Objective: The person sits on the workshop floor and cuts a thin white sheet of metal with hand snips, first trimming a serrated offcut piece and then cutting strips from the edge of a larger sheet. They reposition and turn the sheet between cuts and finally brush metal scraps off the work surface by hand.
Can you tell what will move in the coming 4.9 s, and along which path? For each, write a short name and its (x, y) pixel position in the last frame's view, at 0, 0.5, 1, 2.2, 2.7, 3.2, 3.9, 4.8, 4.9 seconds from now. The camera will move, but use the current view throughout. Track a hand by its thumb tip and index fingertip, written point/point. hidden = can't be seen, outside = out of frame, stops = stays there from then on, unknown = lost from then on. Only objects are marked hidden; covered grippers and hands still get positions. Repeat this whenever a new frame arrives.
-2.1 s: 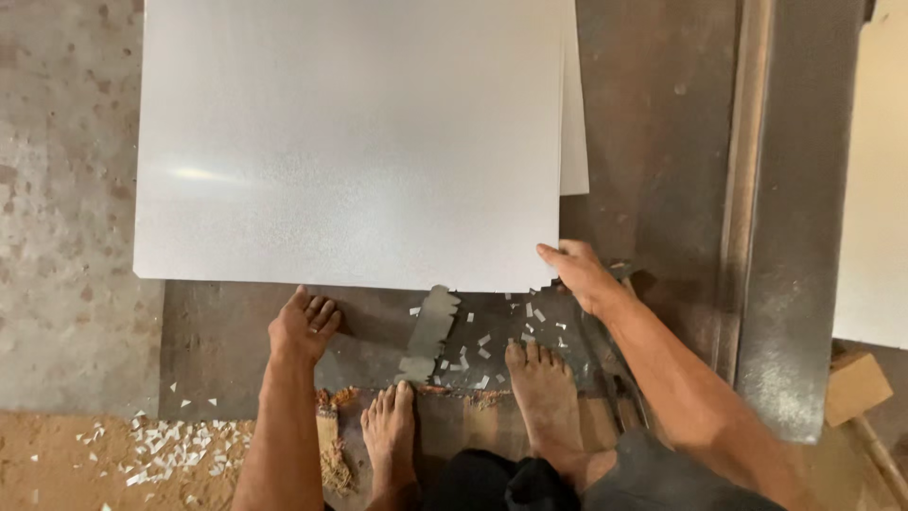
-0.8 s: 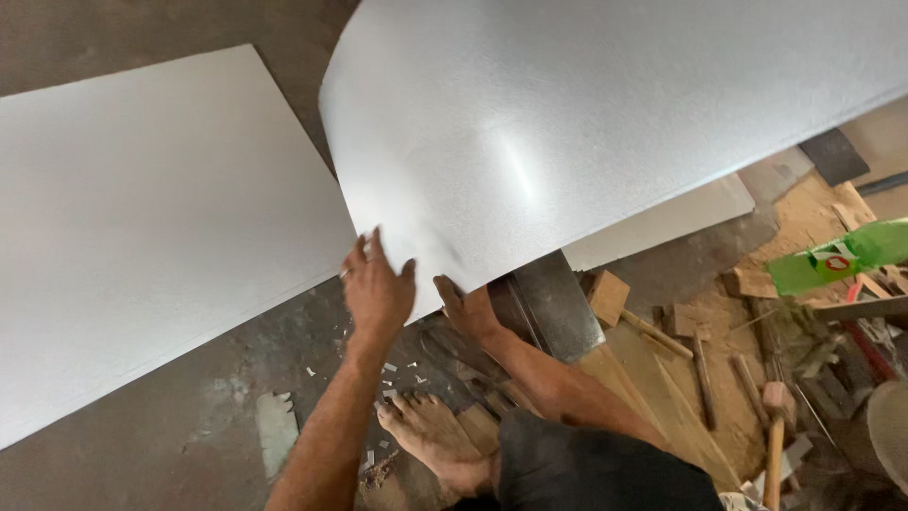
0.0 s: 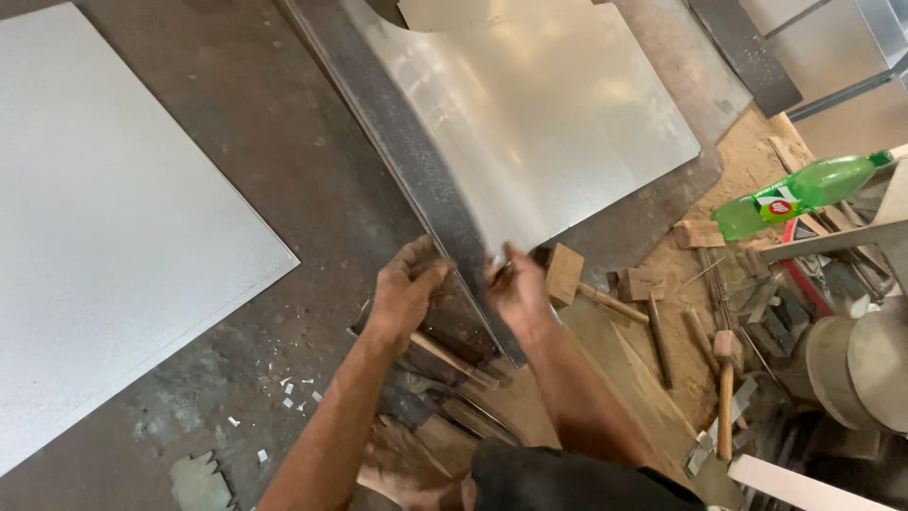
thin metal sheet with notched corner: (525, 106) (542, 91) (431, 324) stops
large thin white metal sheet: (99, 227) (99, 227) (99, 227) (63, 346) (72, 353) (79, 345) outside (68, 359) (67, 375)
left hand: (433, 273)/(425, 248) outside/(151, 492) outside outside outside outside outside outside outside
right hand: (507, 244)/(495, 243) (550, 187)/(547, 186) (393, 208)/(392, 213) (311, 238)/(320, 236) (307, 235)/(318, 236) (315, 222)/(325, 230) (376, 243)/(377, 245) (358, 219)/(357, 202) (380, 299)/(390, 299)

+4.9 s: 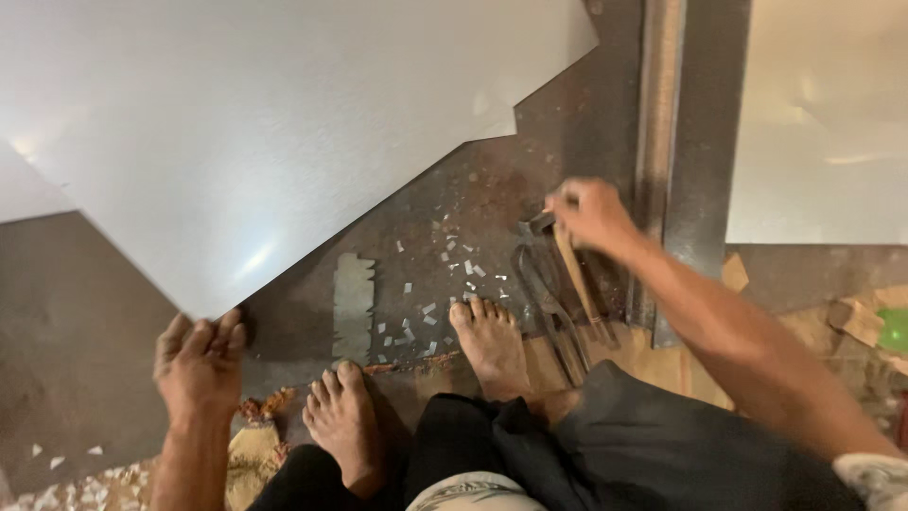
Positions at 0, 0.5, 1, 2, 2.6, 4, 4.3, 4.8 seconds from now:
large thin white metal sheet: (270, 114) (362, 128) (363, 137) (362, 152) (362, 124) (253, 208) (257, 216) (261, 208)
long dark hand snips: (546, 302) (538, 294) (374, 314) (342, 315) (597, 150) (646, 223) stops
left hand: (204, 328)/(186, 311) (234, 311)/(236, 302) (260, 305)/(250, 298) (266, 306)/(249, 321) (238, 319)/(212, 303) (348, 385)/(341, 375) stops
right hand: (551, 204)/(555, 209) (551, 331)/(559, 323) (482, 321)/(472, 321) (422, 319)/(446, 317) (614, 221)/(635, 215) (491, 263)/(495, 224) (487, 248)/(490, 217) (478, 242)/(483, 210)

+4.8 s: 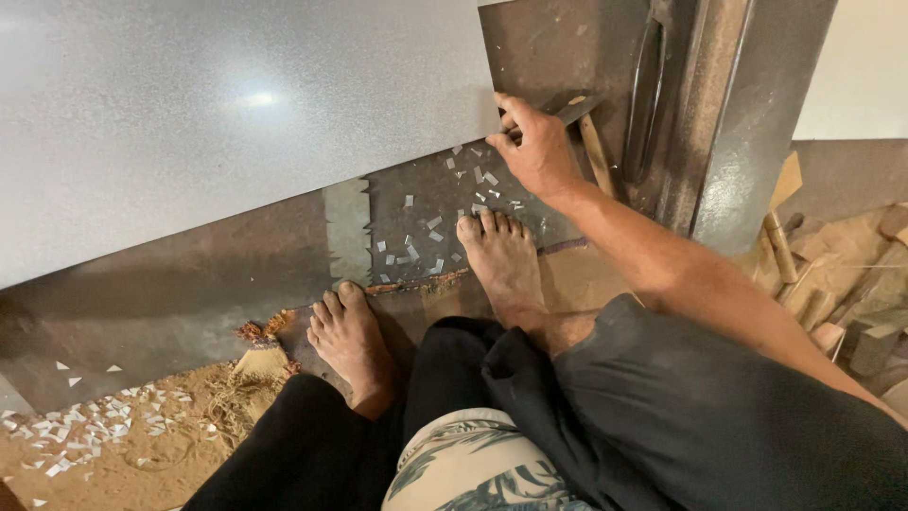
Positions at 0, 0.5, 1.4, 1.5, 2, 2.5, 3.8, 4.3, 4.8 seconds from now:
large thin white metal sheet: (227, 102) (219, 77) (210, 77) (206, 80) (204, 79) (209, 87) (241, 61) (233, 42) (234, 57)
long dark hand snips: (655, 43) (655, 43) (655, 43) (655, 43) (655, 43) (655, 43) (655, 43) (662, 28) (555, 111)
serrated grey metal strip: (348, 230) (348, 230) (386, 235) (387, 216) (417, 129) (419, 131) (407, 138) (407, 86) (411, 60)
left hand: (355, 300)/(347, 294) (334, 270)/(306, 250) (349, 258)/(351, 254) (346, 232)/(349, 224) (411, 168)/(417, 120) (427, 170)/(430, 126) (430, 145)/(439, 150) (436, 82)/(446, 89) (444, 56)/(453, 60)
right hand: (490, 139)/(496, 97) (481, 135)/(487, 100) (477, 144)/(482, 109) (477, 144)/(480, 111) (475, 144)/(482, 108) (472, 146)/(481, 117) (535, 113)/(549, 100) (617, 146)/(631, 132) (562, 249)/(557, 230)

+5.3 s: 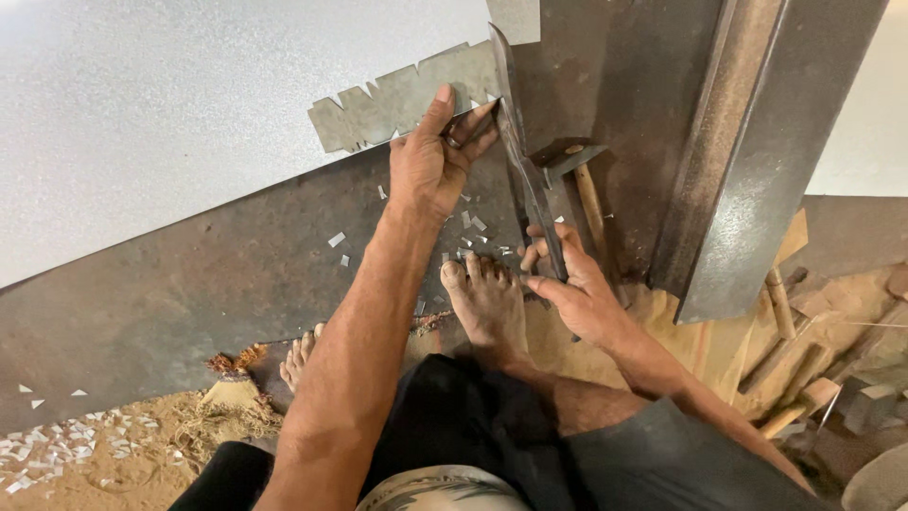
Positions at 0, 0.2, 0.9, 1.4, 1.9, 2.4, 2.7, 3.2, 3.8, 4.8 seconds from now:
large thin white metal sheet: (213, 92) (211, 95) (213, 86) (211, 100) (200, 108) (203, 106) (197, 113) (191, 118) (185, 121) (177, 133)
long dark hand snips: (525, 168) (523, 169) (519, 168) (512, 168) (506, 162) (502, 170) (494, 167) (489, 166) (479, 180) (457, 167)
serrated grey metal strip: (404, 97) (403, 96) (404, 97) (399, 97) (400, 95) (404, 95) (403, 94) (405, 93) (412, 80) (410, 77)
left hand: (441, 93)/(451, 102) (442, 94)/(453, 102) (443, 93)/(452, 100) (444, 92)/(454, 98) (447, 93)/(453, 98) (447, 92)/(456, 102) (445, 92)/(452, 96) (449, 92)/(453, 97) (392, 102)/(406, 112) (396, 97)/(412, 103)
right hand: (531, 280)/(524, 262) (521, 256)/(520, 239) (520, 251)/(517, 240) (528, 279)/(514, 208) (512, 265)/(511, 222) (524, 291)/(506, 216) (515, 278)/(500, 213) (501, 268)/(489, 234) (509, 293)/(488, 222) (481, 268)/(469, 209)

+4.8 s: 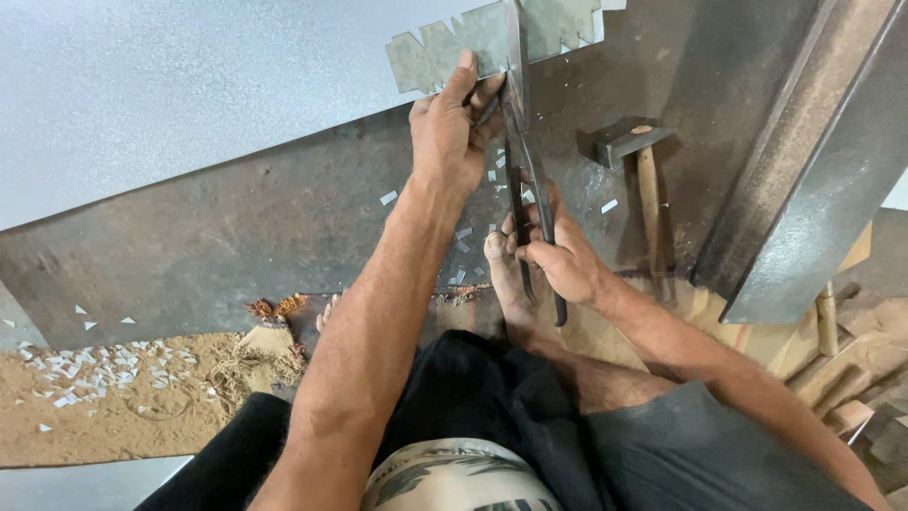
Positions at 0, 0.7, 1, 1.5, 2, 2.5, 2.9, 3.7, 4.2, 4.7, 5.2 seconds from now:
large thin white metal sheet: (248, 74) (246, 77) (247, 81) (242, 80) (259, 64) (261, 62) (253, 84) (261, 71) (277, 51) (290, 42) (287, 39)
long dark hand snips: (522, 139) (503, 147) (500, 138) (496, 137) (508, 123) (508, 121) (518, 137) (515, 168) (570, 191) (555, 116) (549, 111)
serrated grey metal strip: (490, 38) (514, 27) (509, 26) (507, 24) outside outside outside stops
left hand: (468, 60)/(482, 69) (437, 67)/(442, 78) (439, 70)/(443, 80) (434, 65)/(451, 77) (467, 36)/(481, 51) (482, 29)/(497, 47) (434, 78)/(450, 86) (434, 74)/(454, 77) (486, 47)/(494, 59) (510, 31)/(523, 52) (516, 31)/(529, 46)
right hand: (529, 247)/(523, 186) (524, 256)/(507, 199) (522, 240)/(507, 187) (515, 242)/(500, 205) (502, 230)/(492, 181) (485, 221)/(482, 190) (582, 229)/(544, 164) (546, 279)/(512, 210) (591, 297)/(569, 229) (551, 230)/(537, 170) (527, 207)/(519, 175)

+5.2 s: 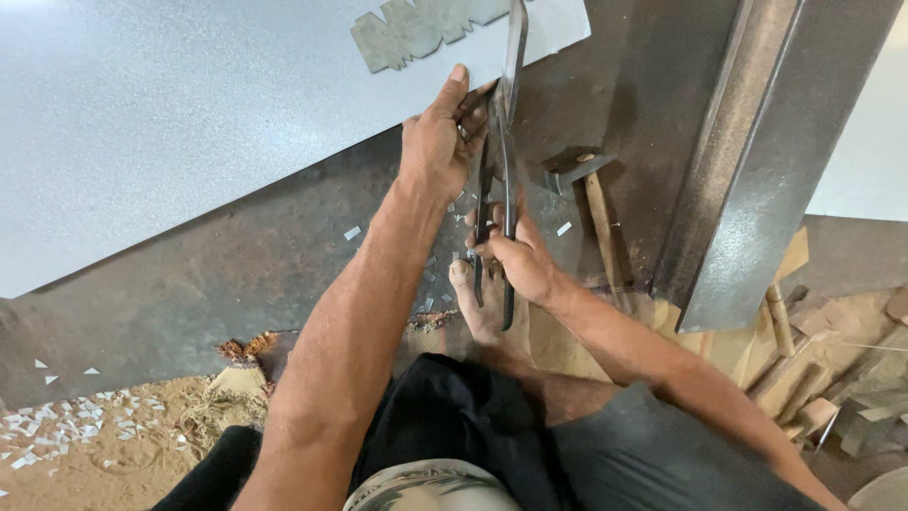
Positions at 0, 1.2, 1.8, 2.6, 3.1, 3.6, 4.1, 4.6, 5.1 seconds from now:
large thin white metal sheet: (241, 92) (302, 185) (310, 193) (302, 182) (280, 184) (300, 194) (308, 202) (305, 203) (287, 194)
long dark hand snips: (499, 142) (464, 213) (454, 214) (477, 243) (519, 249) (452, 231) (446, 229) (441, 226) (424, 234)
left hand: (460, 73)/(474, 85) (259, 215)/(272, 224) (262, 218)/(273, 224) (260, 213)/(273, 218) (257, 220)/(266, 225) (264, 223)/(272, 234) (263, 224)/(274, 230) (263, 223)/(274, 227) (259, 223)/(268, 233)
right hand: (487, 233)/(478, 203) (547, 249)/(528, 222) (525, 235)/(537, 224) (563, 305)/(544, 287) (616, 290)/(571, 246) (548, 268)/(530, 255) (508, 250)/(524, 240) (532, 236)/(519, 232) (508, 270)/(470, 228)

